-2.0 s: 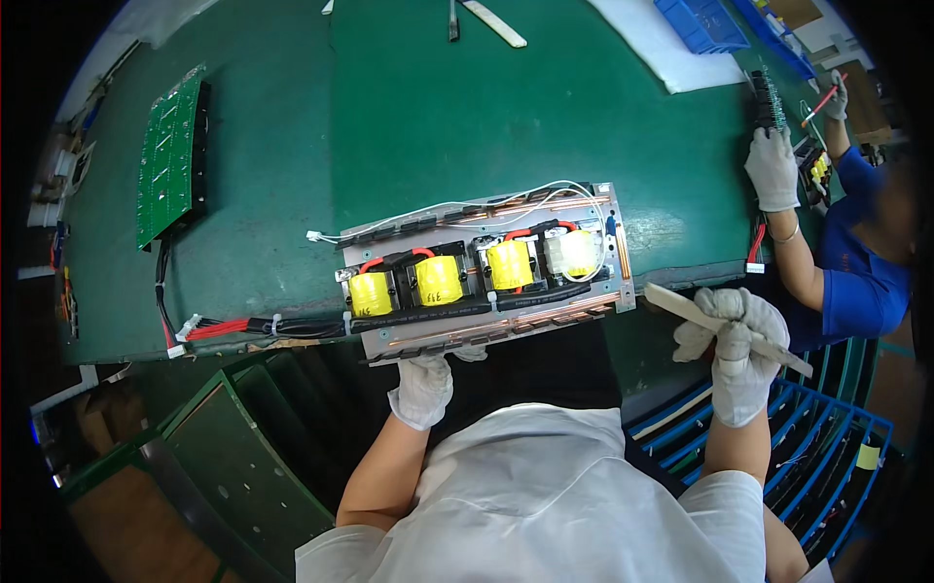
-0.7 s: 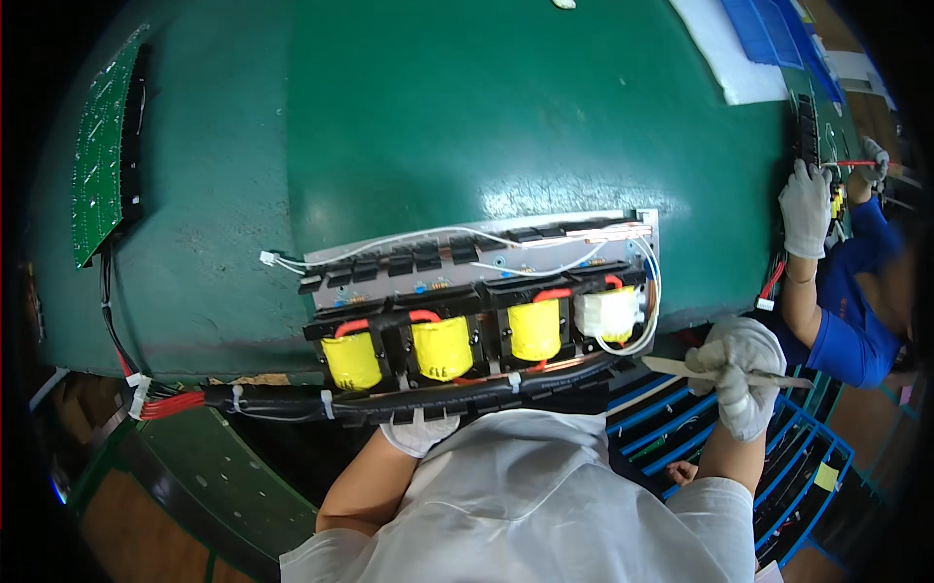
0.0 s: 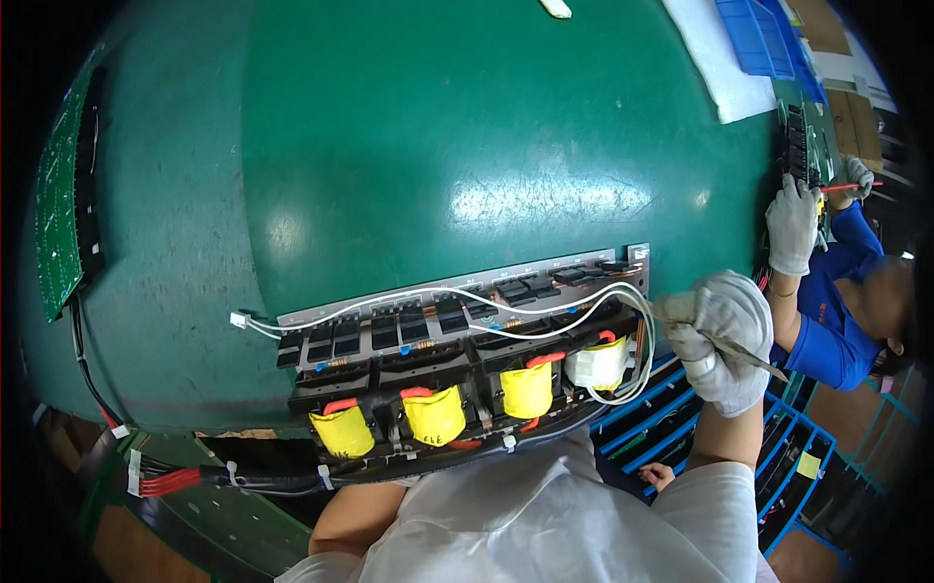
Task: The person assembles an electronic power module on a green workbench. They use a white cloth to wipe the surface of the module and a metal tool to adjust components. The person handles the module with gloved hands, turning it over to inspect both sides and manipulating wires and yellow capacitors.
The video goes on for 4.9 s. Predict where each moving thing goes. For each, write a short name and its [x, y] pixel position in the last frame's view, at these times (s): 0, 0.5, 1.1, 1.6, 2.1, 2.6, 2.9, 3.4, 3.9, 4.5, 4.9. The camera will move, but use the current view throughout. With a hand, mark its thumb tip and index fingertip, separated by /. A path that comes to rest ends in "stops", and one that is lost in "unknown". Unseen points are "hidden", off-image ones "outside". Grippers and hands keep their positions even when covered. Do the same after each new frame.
power module with yellow transformers: [479, 382] [479, 372] [480, 371] [477, 363] [477, 363] [477, 373] [484, 381] [469, 349] [481, 389] [478, 353] [483, 348]
flat metal tool with taped handle: [721, 343] [690, 324] [664, 286] [738, 369] [702, 264] [610, 218] [615, 219] [623, 225] [561, 255] [419, 265] [432, 257]
left hand: [473, 403]/[476, 374] [454, 394]/[457, 366] [450, 425]/[460, 400] [346, 481]/[351, 454] [300, 329]/[291, 262] [477, 305]/[473, 284] [233, 517]/[224, 501] [275, 493]/[277, 477] [251, 450]/[233, 429] [140, 478]/[143, 386] [373, 309]/[345, 267]
right hand: [659, 336]/[670, 319] [626, 326]/[637, 314] [620, 299]/[605, 284] [769, 343]/[729, 322] [674, 272]/[670, 240] [580, 258]/[595, 221] [583, 257]/[597, 228] [590, 256]/[603, 219] [531, 280]/[545, 229] [400, 320]/[426, 248] [410, 310]/[450, 239]

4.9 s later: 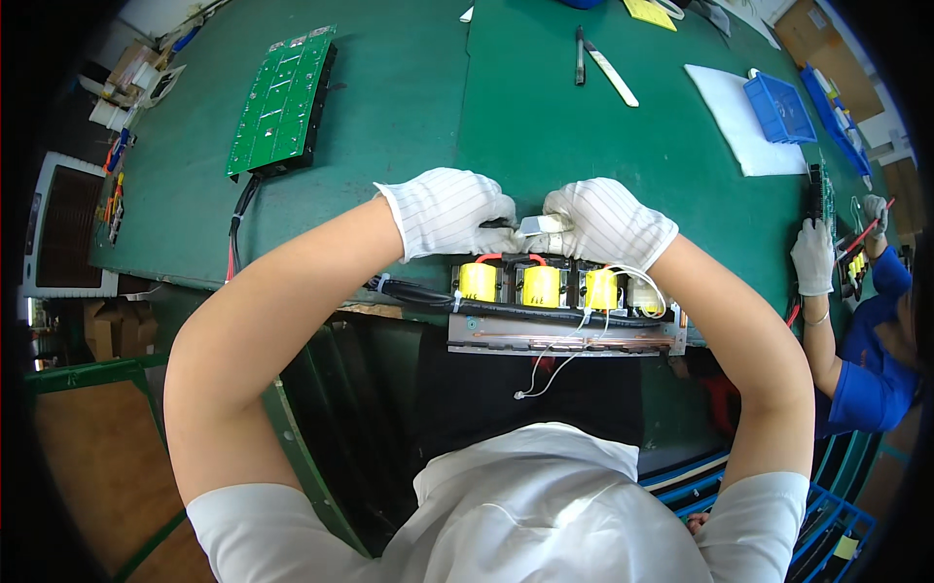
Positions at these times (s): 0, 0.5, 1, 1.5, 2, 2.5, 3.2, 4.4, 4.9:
power module with yellow transformers: [571, 291] [571, 292] [573, 294] [569, 298] [563, 293] [561, 295] [554, 301] [557, 295] [557, 292]
flat metal tool with taped handle: [549, 224] [546, 228] [543, 219] [538, 211] [547, 193] [632, 220] [626, 215] [608, 218] [606, 217]
left hand: [509, 242]/[494, 223] [504, 244]/[491, 229] [500, 238]/[493, 224] [504, 232]/[491, 215] [506, 227]/[486, 212] [589, 236]/[570, 223] [584, 232]/[568, 221] [579, 230]/[554, 217] [578, 227]/[554, 215]
right hand: [531, 248]/[559, 222] [536, 244]/[559, 227] [537, 237]/[559, 218] [526, 232]/[556, 210] [529, 207]/[564, 189] [605, 246]/[634, 227] [605, 229]/[635, 218] [588, 231]/[615, 221] [589, 229]/[613, 220]

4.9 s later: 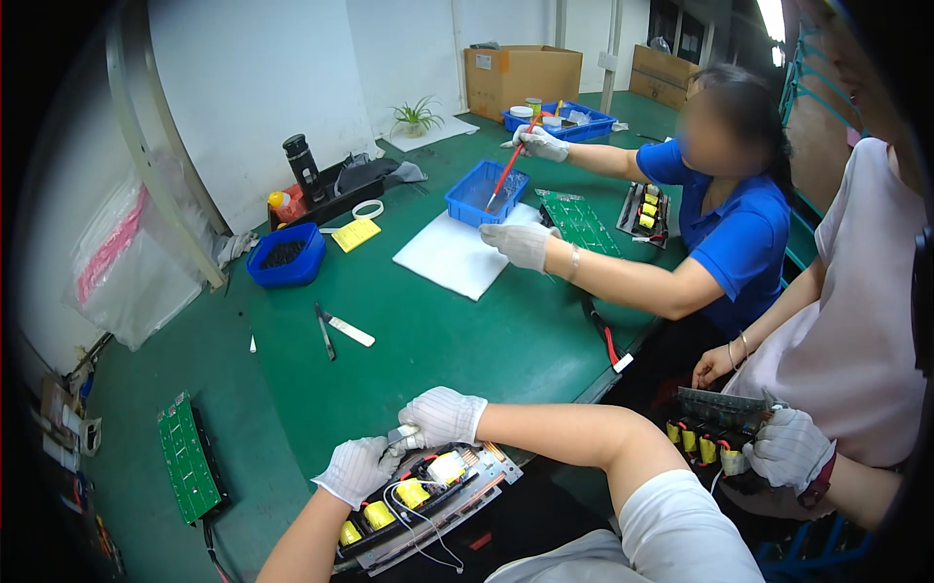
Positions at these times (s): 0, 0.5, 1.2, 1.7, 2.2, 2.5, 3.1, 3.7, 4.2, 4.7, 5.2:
power module with yellow transformers: [417, 500] [417, 501] [412, 501] [412, 502] [416, 494] [402, 499] [395, 507] [398, 500] [399, 500] [372, 506] [382, 505]
flat metal tool with taped handle: [407, 433] [408, 432] [401, 430] [405, 429] [417, 427] [400, 428] [416, 429] [419, 422] [421, 415] [390, 432] [383, 439]
left hand: [397, 453]/[381, 456] [399, 451]/[382, 453] [396, 452]/[378, 453] [399, 451]/[381, 454] [409, 445]/[385, 451] [390, 454]/[374, 461] [393, 474]/[383, 469] [381, 471]/[362, 475] [326, 429]/[344, 450] [339, 472]/[331, 481] [351, 461]/[340, 478]
right hand: [398, 452]/[418, 428] [400, 451]/[418, 428] [397, 451]/[416, 428] [401, 447]/[420, 425] [407, 445]/[422, 424] [395, 438]/[413, 423] [416, 437]/[419, 426] [407, 449]/[434, 421] [409, 446]/[435, 417] [384, 461]/[393, 426] [380, 467]/[401, 432]

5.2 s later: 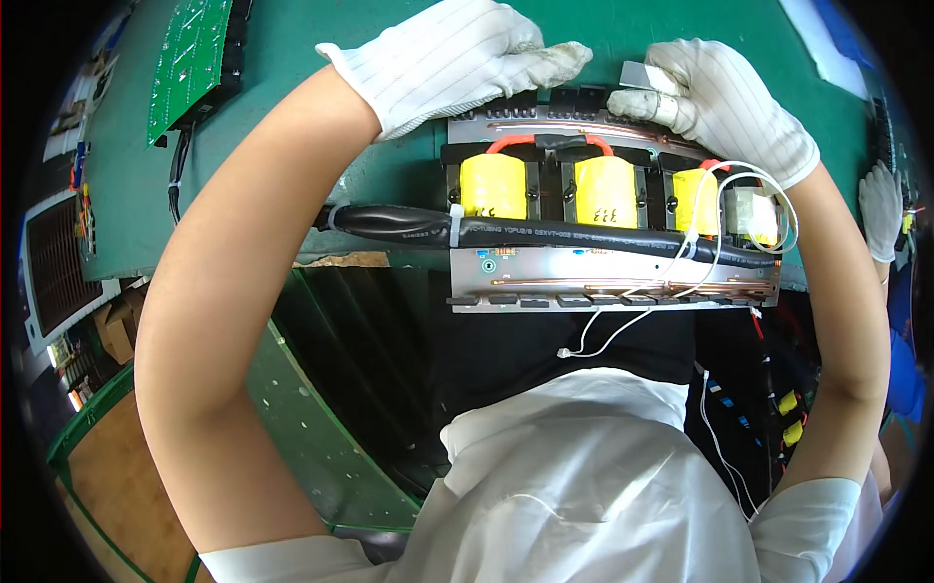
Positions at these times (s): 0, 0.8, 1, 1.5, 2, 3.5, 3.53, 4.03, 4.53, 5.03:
flat metal tool with taped handle: [652, 77] [664, 85] [668, 89] [671, 84] [663, 73] [798, 86] [799, 83] [793, 81] [789, 86] [791, 96]
left hand: [579, 64]/[508, 81] [533, 79]/[464, 99] [542, 78]/[470, 96] outside [381, 75]/[433, 39] [343, 77]/[356, 46] [315, 100]/[327, 60] [383, 207]/[395, 170] [392, 214]/[393, 182] [423, 55]/[399, 19]
right hand: [616, 112]/[678, 92] [619, 119]/[685, 96] [625, 121]/[683, 95] [619, 117]/[678, 89] [626, 97]/[685, 83] [779, 73]/[772, 103] [779, 72]/[772, 102] [771, 68]/[766, 98] [767, 68]/[764, 101] [767, 73]/[763, 108]

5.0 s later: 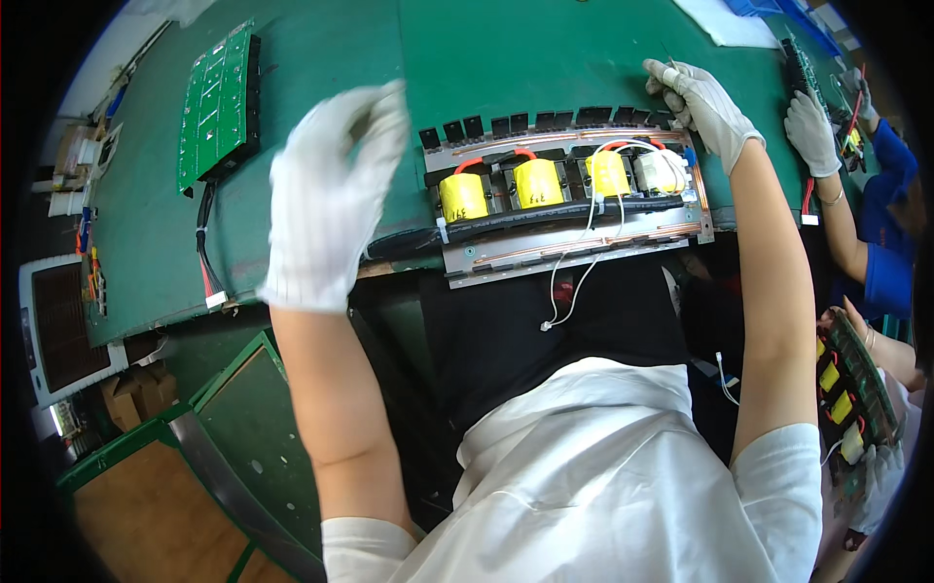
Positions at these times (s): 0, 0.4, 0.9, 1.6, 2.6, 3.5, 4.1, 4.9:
power module with yellow transformers: [572, 187] [559, 190] [557, 194] [553, 201] [568, 190] [607, 184] [601, 185] [600, 178]
flat metal tool with taped handle: [674, 71] [667, 68] [668, 67] [668, 70] [667, 65] [659, 59] [661, 58] [665, 66]
left hand: [397, 113]/[378, 94] [488, 127]/[490, 117] [499, 122]/[490, 121] [540, 128]/[536, 123] [612, 120]/[601, 113] [638, 114]/[607, 114] [636, 113]/[602, 113] outside/[574, 1]

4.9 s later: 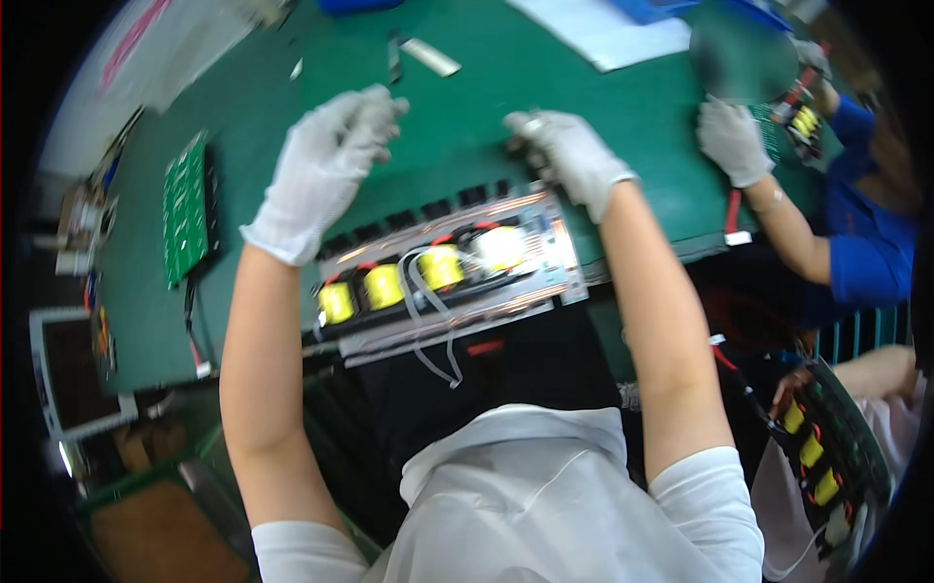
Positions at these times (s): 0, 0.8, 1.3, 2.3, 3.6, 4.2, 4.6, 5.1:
power module with yellow transformers: [426, 277] [401, 282] [373, 272] [312, 285] [311, 293] [310, 290] [311, 293] [317, 289]
flat metal tool with taped handle: [531, 122] [610, 265] [629, 217] [372, 218] [326, 217] [329, 197] [351, 205] [360, 216]
left hand: [385, 101]/[396, 107] [347, 339]/[316, 297] [353, 333]/[325, 293] [351, 350]/[333, 297] [354, 345]/[325, 295] stops
right hand: [511, 120]/[518, 147] [564, 279]/[581, 253] [614, 228]/[585, 209] [351, 230]/[387, 226] [320, 233]/[333, 235] [331, 235]/[325, 237] [343, 237]/[344, 240] [351, 241]/[348, 239]

